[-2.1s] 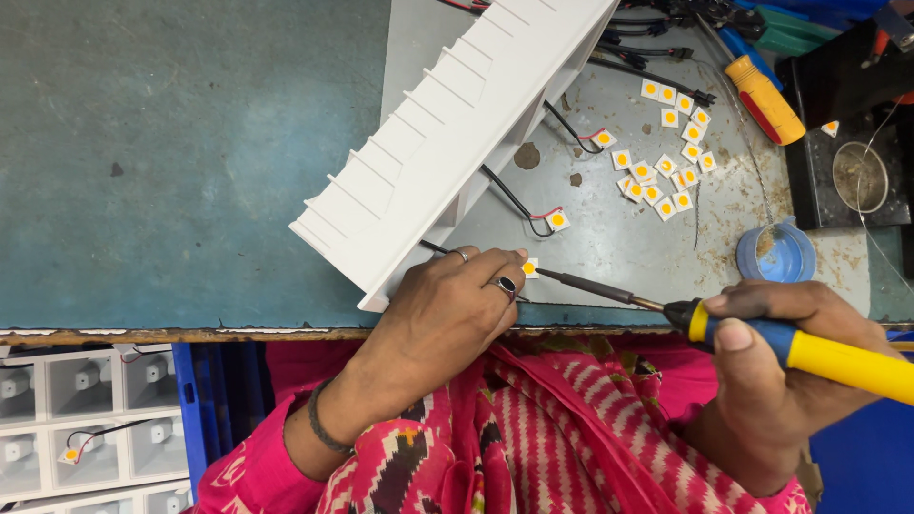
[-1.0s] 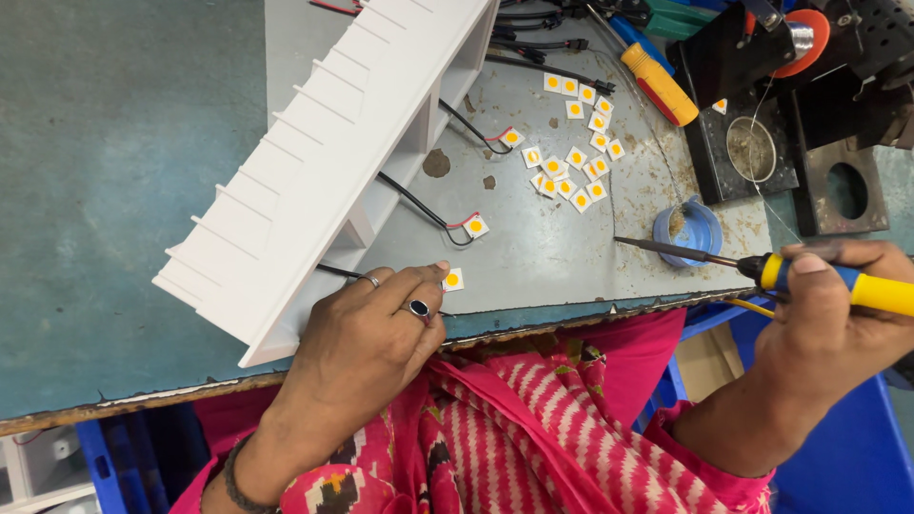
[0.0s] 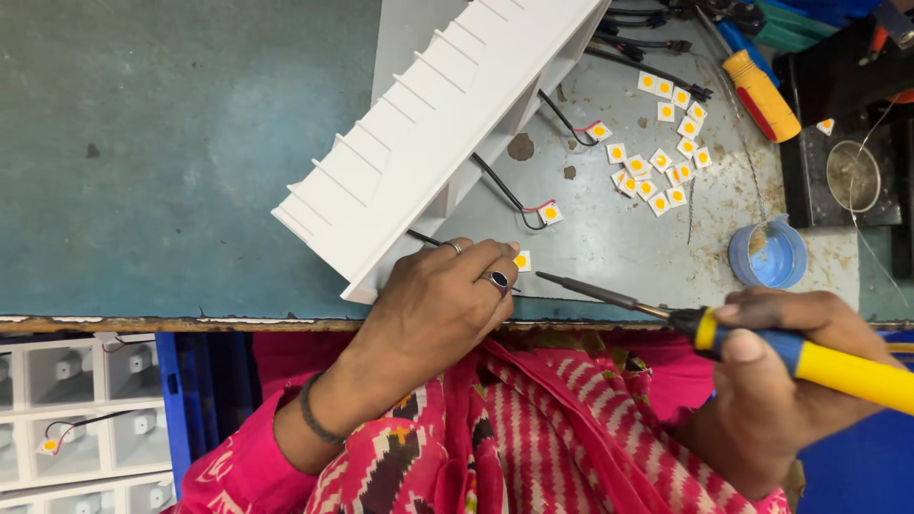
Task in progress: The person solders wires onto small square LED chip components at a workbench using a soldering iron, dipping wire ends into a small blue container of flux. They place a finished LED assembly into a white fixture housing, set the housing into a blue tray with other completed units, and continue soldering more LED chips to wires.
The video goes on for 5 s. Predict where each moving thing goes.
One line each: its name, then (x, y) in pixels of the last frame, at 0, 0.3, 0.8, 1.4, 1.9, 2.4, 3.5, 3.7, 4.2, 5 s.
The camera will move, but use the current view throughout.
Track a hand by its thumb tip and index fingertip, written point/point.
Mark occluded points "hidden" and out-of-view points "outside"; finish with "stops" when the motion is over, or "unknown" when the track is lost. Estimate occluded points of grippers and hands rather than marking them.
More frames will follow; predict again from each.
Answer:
yellow and blue soldering iron: (743, 340) (713, 329) (738, 330) (576, 246) (591, 224) (575, 219) (550, 233) (553, 235) (634, 277) (652, 338)
small square LED chip: (521, 261) (523, 261) (522, 260) (523, 270) (516, 270) (511, 268) (486, 267) stops
left hand: (505, 288)/(498, 286) (507, 291)/(500, 288) (506, 291)/(497, 287) (500, 289)/(493, 276) (498, 263)/(502, 253) (485, 278)/(499, 266) (461, 292)/(466, 274) (459, 291)/(469, 269) (463, 286)/(462, 279) (468, 289)/(463, 284)
right hand: (746, 336)/(754, 329) (702, 313)/(712, 306) (748, 325)/(750, 319) (554, 274)/(551, 266) (528, 270)/(565, 236) (513, 259)/(549, 225) (496, 277)/(528, 240) (494, 277)/(528, 240) (596, 291)/(614, 260) (636, 329)/(645, 314)

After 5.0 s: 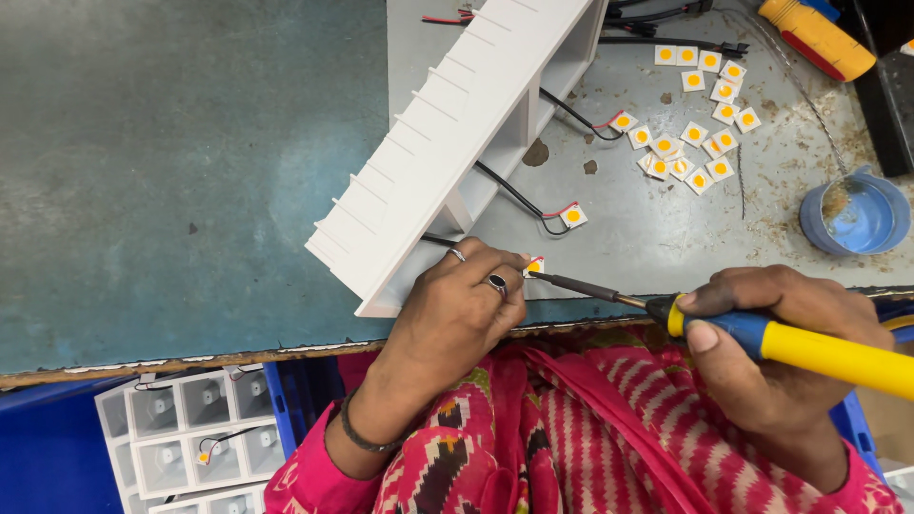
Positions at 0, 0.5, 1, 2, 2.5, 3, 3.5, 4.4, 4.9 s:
yellow and blue soldering iron: (714, 326) (692, 336) (888, 267) outside (838, 332) (712, 323) (725, 325) (719, 321) (750, 319)
right hand: (694, 317)/(705, 301) (659, 325)/(664, 313) (858, 317)/(841, 300) outside (830, 331)/(848, 316) (682, 314)/(718, 295) (693, 310)/(733, 290) (689, 308)/(726, 289) (726, 310)/(770, 298)

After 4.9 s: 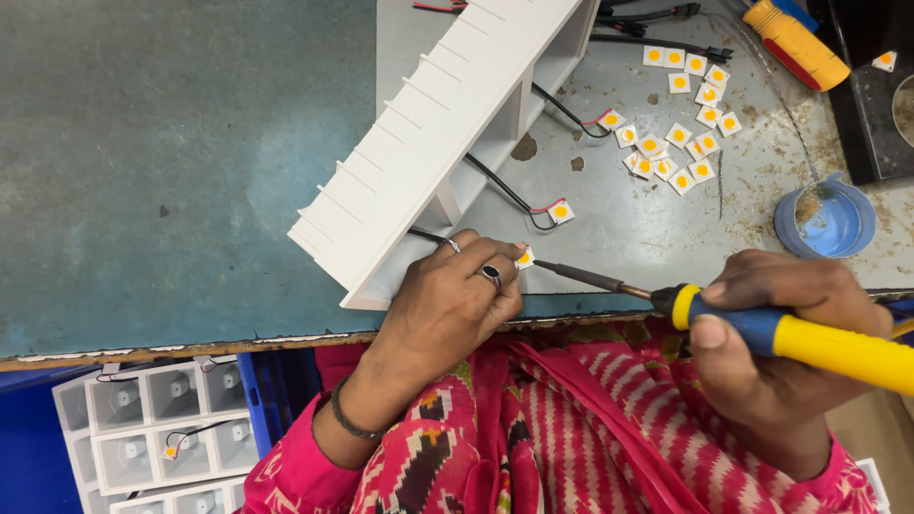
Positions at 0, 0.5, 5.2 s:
yellow and blue soldering iron: (725, 318) (766, 217) hidden
white three-compartment fixture housing: (446, 133) (446, 133) outside
left hand: (513, 281)/(503, 278) (503, 277)/(494, 278) outside
right hand: (704, 309)/(745, 298) (769, 255)/(777, 196) unknown

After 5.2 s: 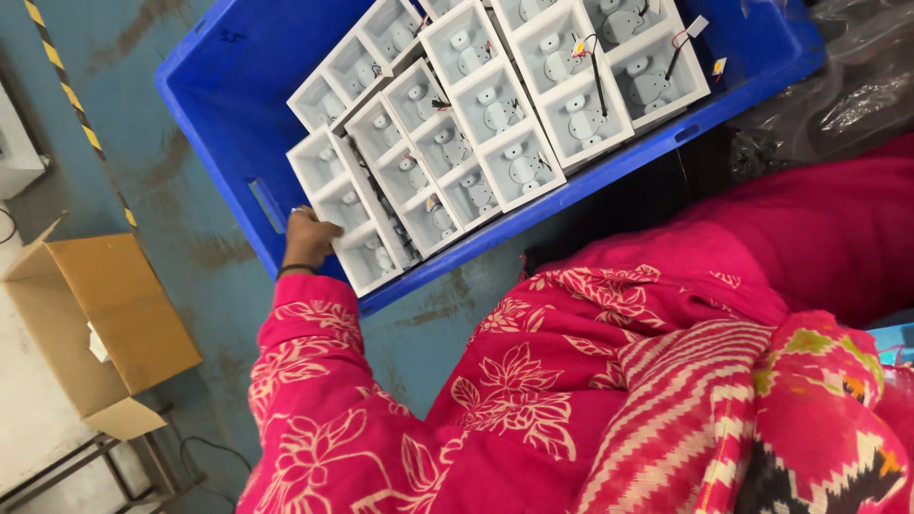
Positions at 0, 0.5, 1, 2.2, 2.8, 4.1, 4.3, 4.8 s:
white three-compartment fixture housing: (343, 211) (361, 208) (424, 137) hidden hidden hidden hidden hidden
left hand: (354, 217)/(339, 203) (357, 201)/(332, 184) (669, 89)/outside unknown

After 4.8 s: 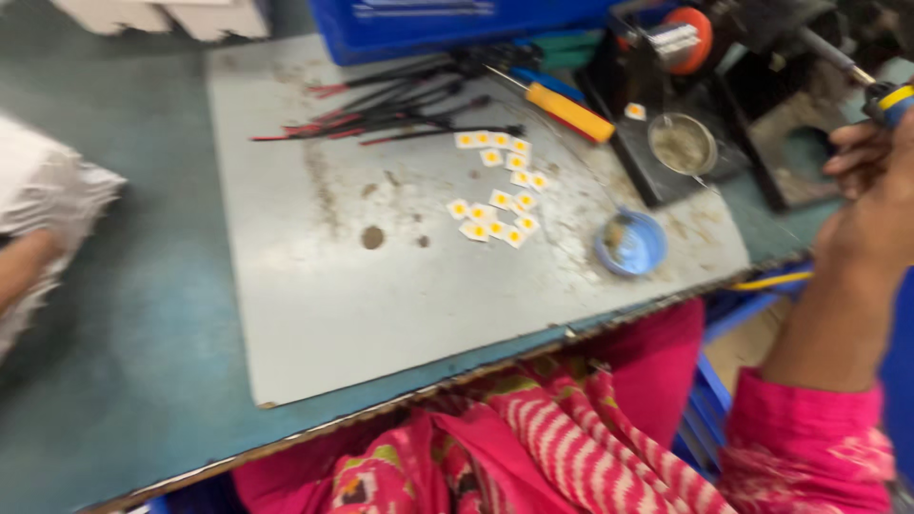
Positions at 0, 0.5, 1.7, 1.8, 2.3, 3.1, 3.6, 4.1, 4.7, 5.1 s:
white three-compartment fixture housing: (31, 214) outside stops
white three-compartment fixture housing: hidden outside (147, 261) (145, 266) (158, 265) (165, 263) (161, 264) stops
bunch of black and red connector wires: (393, 103) (393, 103) (393, 103) (393, 103) (384, 91) (355, 174) (368, 225) (335, 197) (323, 194) (315, 177)
left hand: (151, 229)/(116, 162) outside (256, 433)/(238, 390) (265, 426)/(213, 405) (233, 411)/(114, 400) (145, 409)/(129, 383) (139, 417)/(124, 391) (130, 437)/(118, 410) (132, 447)/(119, 419) (136, 444)/(121, 418)
right hand: (913, 126)/(867, 131) (769, 194)/(751, 190) (478, 102)/(476, 79) (449, 94)/(442, 66) (409, 104)/(393, 79) (365, 150)/(354, 144) (361, 215)/(357, 207) (318, 184)/(316, 167) (303, 183)/(300, 166) (295, 166)/(285, 149)

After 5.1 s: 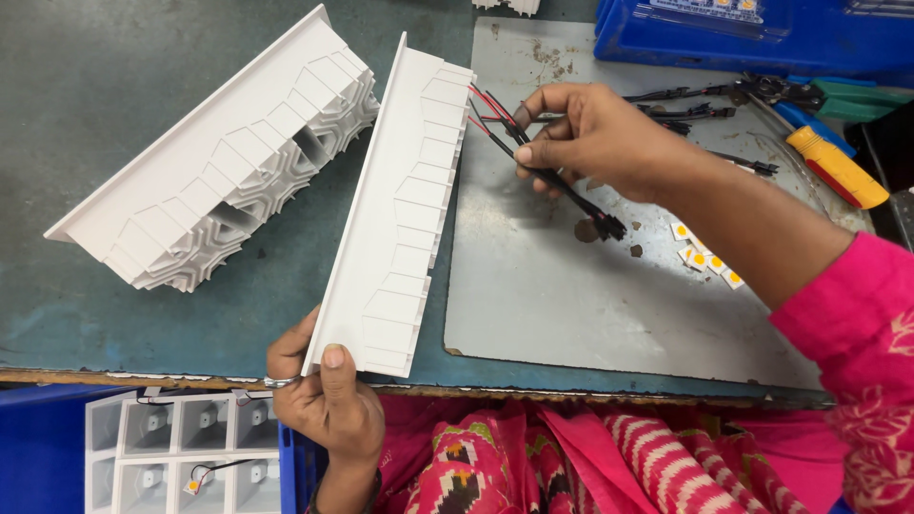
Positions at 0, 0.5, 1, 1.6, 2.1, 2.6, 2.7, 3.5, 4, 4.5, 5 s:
bunch of black and red connector wires: (546, 168) (557, 175) (532, 130) (588, 93) (608, 147) (628, 168) (629, 159) (618, 165) (617, 165) (569, 116) (531, 74)
left hand: (332, 347)/(320, 320) (336, 348)/(322, 319) (339, 349)/(325, 319) (341, 346)/(328, 315) (345, 347)/(331, 314) (350, 346)/(333, 313) (347, 348)/(331, 314) (342, 352)/(326, 318) (341, 354)/(324, 320) (345, 351)/(329, 317) (354, 347)/(334, 313)
right hand: (522, 152)/(513, 134) (533, 161)/(526, 144) (501, 117)/(496, 98) (565, 26)/(561, 37) (573, 154)/(588, 139) (620, 185)/(643, 171) (618, 177)/(640, 160) (606, 186)/(623, 167) (605, 184)/(622, 166) (540, 134)/(549, 121) (490, 79)/(497, 76)

